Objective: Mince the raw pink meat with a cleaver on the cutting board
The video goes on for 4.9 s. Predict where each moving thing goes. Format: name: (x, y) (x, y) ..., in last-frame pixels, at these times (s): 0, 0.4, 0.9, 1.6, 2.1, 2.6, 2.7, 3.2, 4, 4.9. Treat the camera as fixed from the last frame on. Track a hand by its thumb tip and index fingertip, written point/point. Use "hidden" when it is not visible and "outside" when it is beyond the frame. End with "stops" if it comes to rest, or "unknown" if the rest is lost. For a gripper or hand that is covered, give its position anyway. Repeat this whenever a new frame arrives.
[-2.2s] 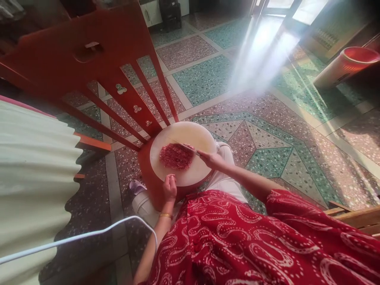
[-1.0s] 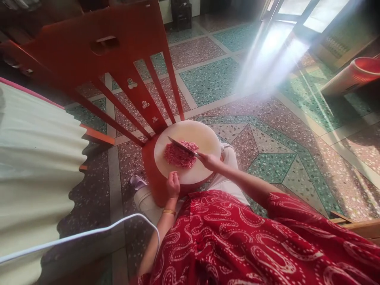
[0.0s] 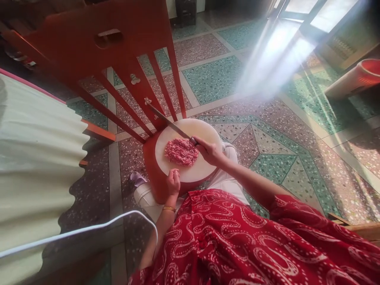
steel cleaver with dark handle: (173, 126) (173, 127) (175, 128) (171, 136) (173, 147) (190, 173) (194, 177) (187, 155) hidden (176, 150)
left hand: (176, 172)/(179, 172) (175, 172)/(178, 172) (175, 172)/(178, 172) (175, 172)/(178, 172) (172, 174)/(175, 173) (160, 182)/(164, 181) (158, 185)/(161, 184) (160, 184)/(164, 183) (175, 170)/(178, 170) (175, 171)/(178, 170)
right hand: (198, 149)/(193, 140) (197, 147)/(192, 138) (197, 151)/(193, 142) (197, 157)/(191, 147) (197, 165)/(191, 156) (217, 179)/(210, 170) (220, 181)/(213, 173) (207, 155)/(202, 151) unknown

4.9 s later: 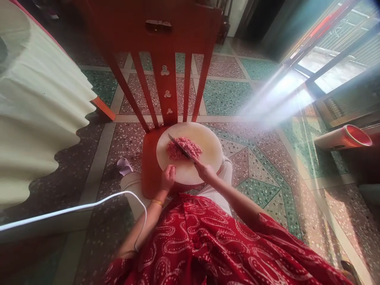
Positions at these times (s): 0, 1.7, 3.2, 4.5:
steel cleaver with dark handle: (182, 148) (171, 159) (185, 148) (191, 138)
right hand: (196, 164)/(192, 155) (181, 183)/(178, 170) (198, 163)/(195, 154) (206, 159)/(203, 149)

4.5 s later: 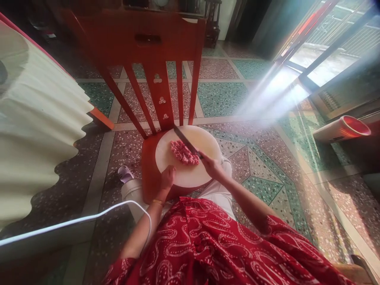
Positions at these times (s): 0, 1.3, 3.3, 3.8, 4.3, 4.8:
steel cleaver with dark handle: (187, 142) (186, 132) (204, 158) (185, 145) (185, 150) (184, 143)
right hand: (203, 161)/(199, 152) (204, 157)/(200, 148) (210, 176)/(205, 174) (195, 158)/(192, 153) (197, 163)/(194, 156) unknown

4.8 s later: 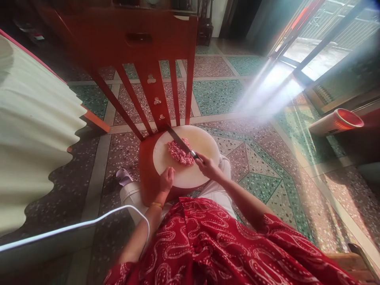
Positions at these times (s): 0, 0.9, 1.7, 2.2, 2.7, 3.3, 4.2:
steel cleaver with dark handle: (181, 143) (178, 129) (182, 127) (187, 129) (185, 146) (188, 125) hidden

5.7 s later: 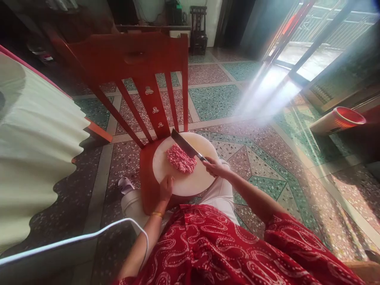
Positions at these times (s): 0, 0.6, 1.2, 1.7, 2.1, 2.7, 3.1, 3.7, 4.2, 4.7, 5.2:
steel cleaver with dark handle: (186, 146) (187, 138) (185, 153) (185, 137) (182, 154) (167, 144) (169, 148) (177, 156) (170, 139) (172, 149) (178, 162)
right hand: (203, 161)/(203, 164) (200, 137)/(206, 141) (203, 149)/(203, 147) (208, 165)/(205, 154) (198, 169)/(194, 159) (192, 172)/(186, 162) (192, 174)/(188, 164) (195, 172)/(190, 163) (194, 169)/(189, 159) (194, 171)/(189, 161) (194, 172)/(190, 164)

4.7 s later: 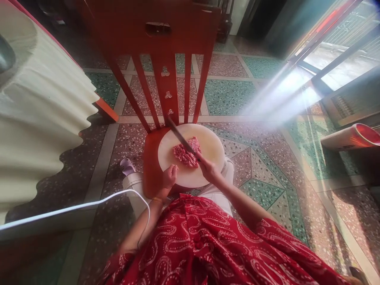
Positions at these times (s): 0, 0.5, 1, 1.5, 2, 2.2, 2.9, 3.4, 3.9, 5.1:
steel cleaver with dark handle: (181, 138) (185, 152) (184, 138) (190, 121) (190, 146) (190, 134) (188, 152) (178, 147) (176, 147) (181, 141)
left hand: (176, 167)/(177, 172) (176, 167)/(177, 172) (176, 167)/(177, 172) (176, 167)/(177, 171) (176, 167)/(177, 172) (176, 167)/(177, 171) (176, 167)/(177, 172) (174, 167)/(176, 172) (169, 171)/(172, 175) (171, 170)/(173, 175)
right hand: (200, 163)/(196, 153) (200, 165)/(196, 156) (203, 162)/(199, 153) (208, 161)/(205, 149) (206, 165)/(203, 155) (208, 162)/(205, 152) (202, 167)/(198, 158) (196, 170)/(191, 159) (195, 174)/(191, 163) (198, 169)/(194, 158)

